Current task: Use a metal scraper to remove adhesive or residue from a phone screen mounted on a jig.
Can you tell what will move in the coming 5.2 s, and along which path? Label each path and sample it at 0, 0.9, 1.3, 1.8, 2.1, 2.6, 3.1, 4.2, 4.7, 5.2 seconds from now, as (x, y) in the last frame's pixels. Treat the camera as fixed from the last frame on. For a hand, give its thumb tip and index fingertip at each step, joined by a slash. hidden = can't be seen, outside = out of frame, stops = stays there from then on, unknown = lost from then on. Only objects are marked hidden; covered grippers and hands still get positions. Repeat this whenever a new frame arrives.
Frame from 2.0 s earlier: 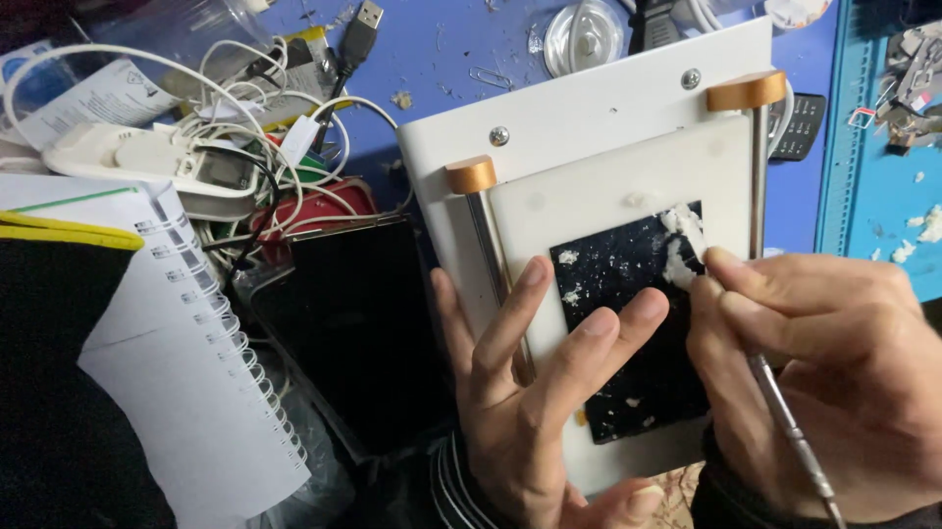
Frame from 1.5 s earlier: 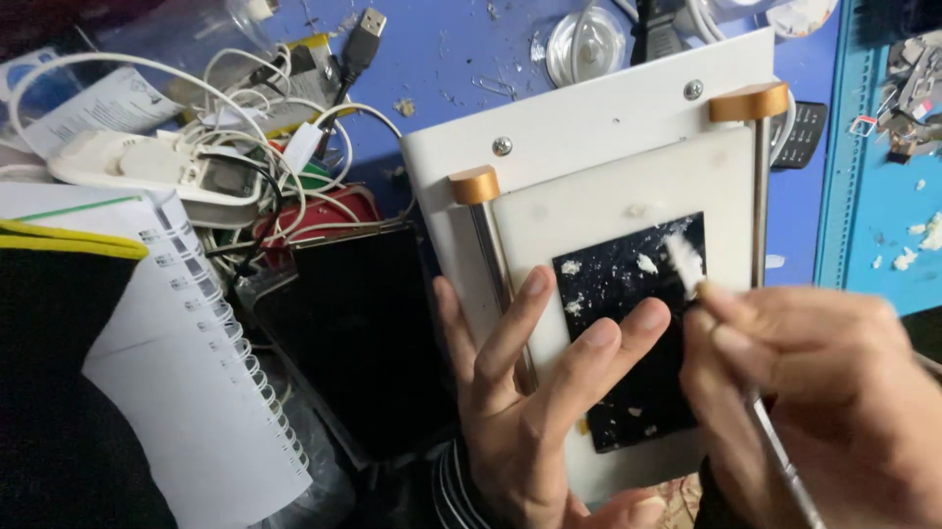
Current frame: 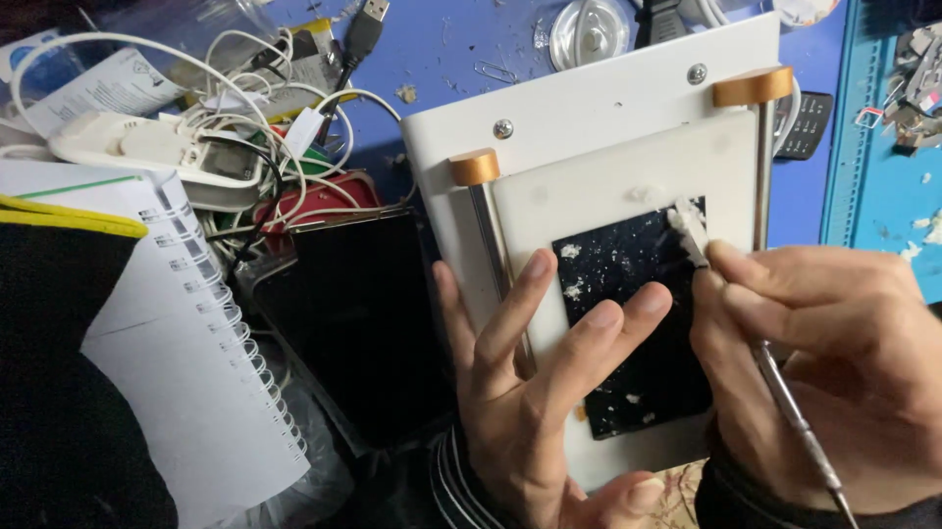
metal scraper: (761, 356) (768, 367) (737, 409) (739, 412) (748, 392) (757, 396) (752, 402) (738, 397) (744, 409) (741, 408)
left hand: (654, 465)/(610, 333) (661, 464)/(618, 329) (657, 467)/(615, 348) (664, 476)/(621, 326) (651, 474)/(617, 325) (656, 471)/(618, 332) (650, 482)/(614, 334) stops
right hand: (709, 297)/(760, 318) (720, 309)/(767, 313) (689, 372)/(689, 387) (688, 365)/(694, 387) (701, 326)/(747, 357) (710, 325)/(766, 350) (701, 332)/(752, 356) (691, 330)/(731, 343) (700, 336)/(744, 368) (693, 341)/(737, 374)

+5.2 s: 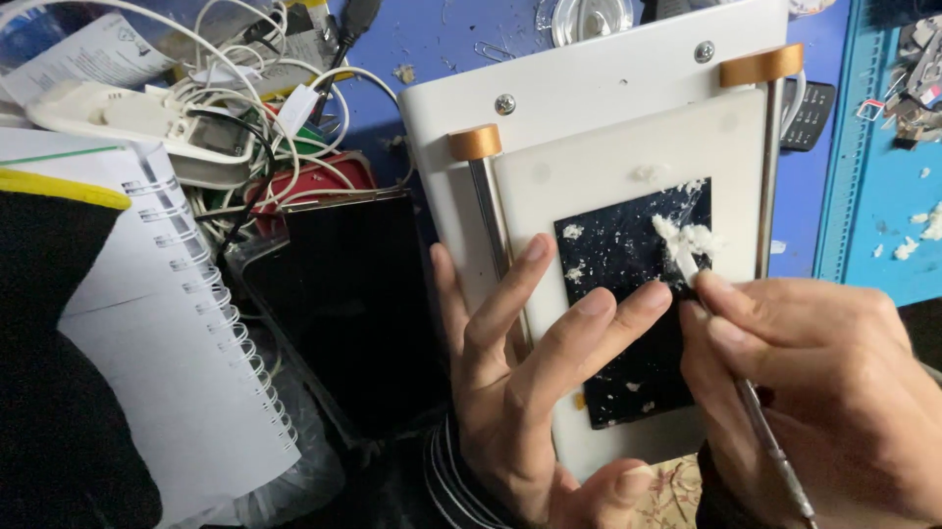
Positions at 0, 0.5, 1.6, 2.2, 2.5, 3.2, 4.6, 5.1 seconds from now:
metal scraper: (743, 388) (752, 401) (754, 388) (753, 401) (748, 402) (759, 388) (766, 416) (760, 425)
right hand: (693, 322)/(739, 353) (703, 336)/(744, 364) (702, 318)/(740, 353) (703, 338)/(744, 367) (699, 348)/(738, 366) (703, 325)/(742, 355) (713, 367)/(724, 372) (701, 379)/(739, 387)

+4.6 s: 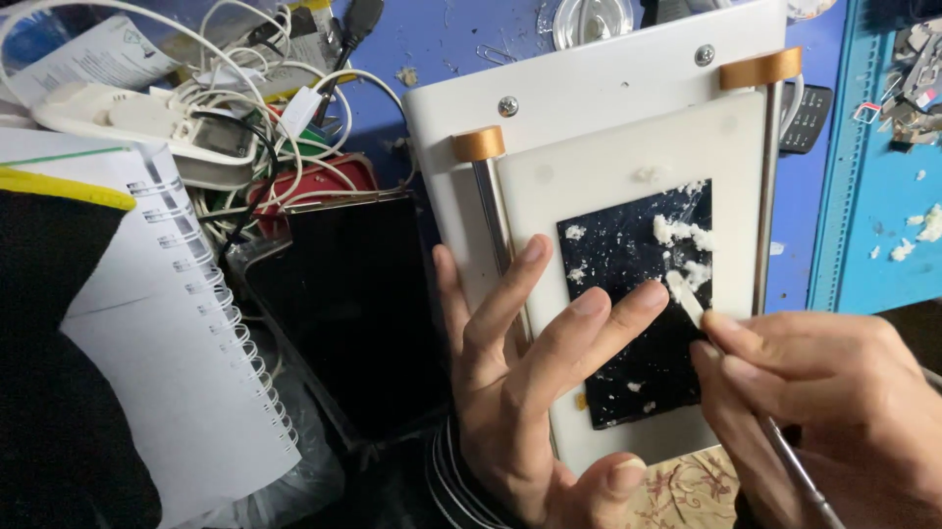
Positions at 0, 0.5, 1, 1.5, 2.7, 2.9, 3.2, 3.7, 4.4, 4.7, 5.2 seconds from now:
metal scraper: (762, 417) (756, 425) (759, 422) (755, 417) (769, 396) (766, 416) (775, 391) (773, 405) (771, 429) (784, 410) (782, 417)
left hand: (640, 460)/(609, 310) (636, 455)/(609, 310) (634, 454)/(609, 303) (635, 453)/(602, 312) (634, 450)/(601, 314) (629, 453)/(601, 317) (629, 443)/(601, 310) (628, 449)/(603, 319) (631, 438)/(603, 317) (626, 438)/(600, 317) (630, 431)/(606, 322)
right hand: (710, 368)/(721, 374) (698, 380)/(735, 388) (705, 373)/(754, 407) (702, 371)/(755, 401) (716, 343)/(762, 362) (714, 358)/(767, 381) (716, 319)/(773, 324) (717, 349)/(772, 367) (713, 379)/(768, 407) (727, 349)/(794, 359) (719, 347)/(750, 406)

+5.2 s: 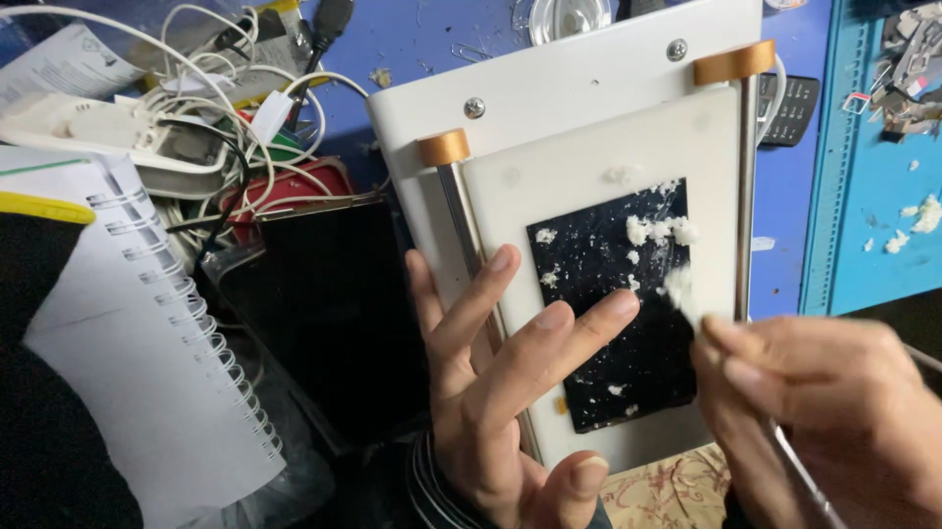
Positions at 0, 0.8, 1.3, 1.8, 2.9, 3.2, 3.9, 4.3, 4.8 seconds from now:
metal scraper: (768, 423) (757, 412) (765, 426) (766, 424) (838, 407) (832, 450) (876, 437) (854, 455) (806, 429)
left hand: (593, 452)/(574, 336) (608, 454)/(576, 325) (610, 458)/(577, 331) (609, 459)/(580, 328) (620, 449)/(617, 336) (634, 420)/(654, 373) (660, 338)/(676, 353) (689, 345)/(674, 364) (670, 339)/(645, 324)
right hand: (704, 351)/(737, 411) (701, 350)/(754, 378) (705, 364)/(746, 389) (703, 362)/(757, 393) (827, 361)/(768, 328) (764, 391)/(840, 410) (872, 456)/(864, 408) (776, 422)/(791, 417) (724, 378)/(787, 390)

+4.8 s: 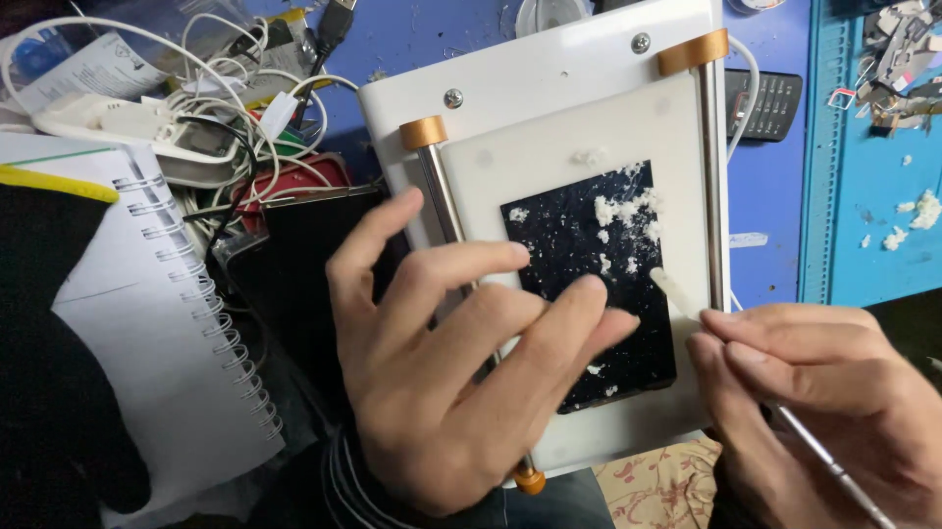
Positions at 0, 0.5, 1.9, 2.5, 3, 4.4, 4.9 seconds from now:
metal scraper: (779, 408) (713, 370) (745, 371) (752, 395) (745, 386) (738, 365) (737, 380)
left hand: (626, 308)/(599, 292) (578, 322)/(613, 293) (599, 379)/(637, 348) (599, 431)/(634, 364) (576, 413)/(628, 363) (578, 398)/(624, 343) (573, 398)/(622, 346)
right hand: (700, 360)/(759, 369) (665, 332)/(711, 323) (694, 315)/(746, 328) (694, 342)/(756, 362) (686, 333)/(741, 357) (688, 319)/(742, 328) (681, 328)/(736, 353)

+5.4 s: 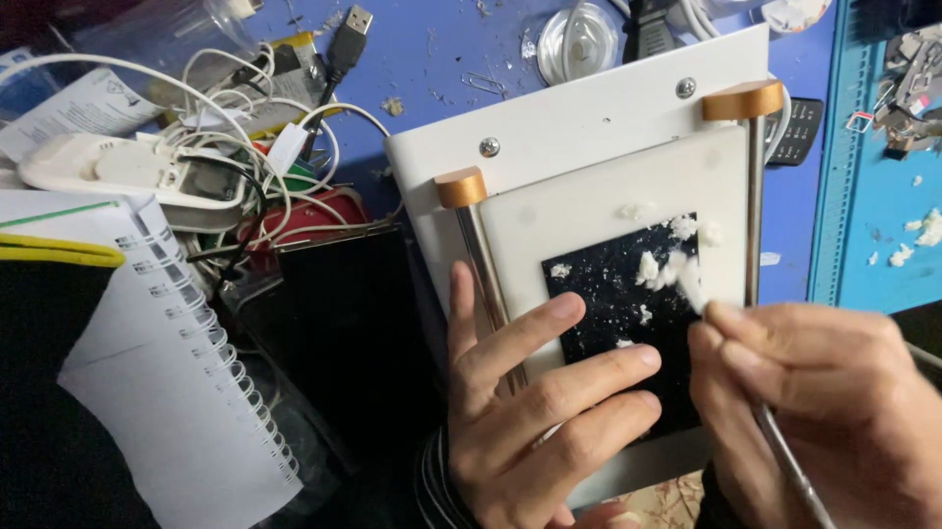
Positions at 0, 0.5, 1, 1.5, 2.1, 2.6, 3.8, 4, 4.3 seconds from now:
metal scraper: (758, 407) (769, 389) (762, 398) (765, 402) (776, 397) (780, 394) (769, 377) (765, 388) (782, 378)
right hand: (718, 348)/(755, 352) (712, 334)/(759, 334) (719, 348)/(727, 364) (717, 338)/(754, 374) (722, 334)/(772, 346) (721, 320)/(712, 358) (716, 309)/(780, 328) (711, 318)/(777, 345) (726, 301)/(788, 311)

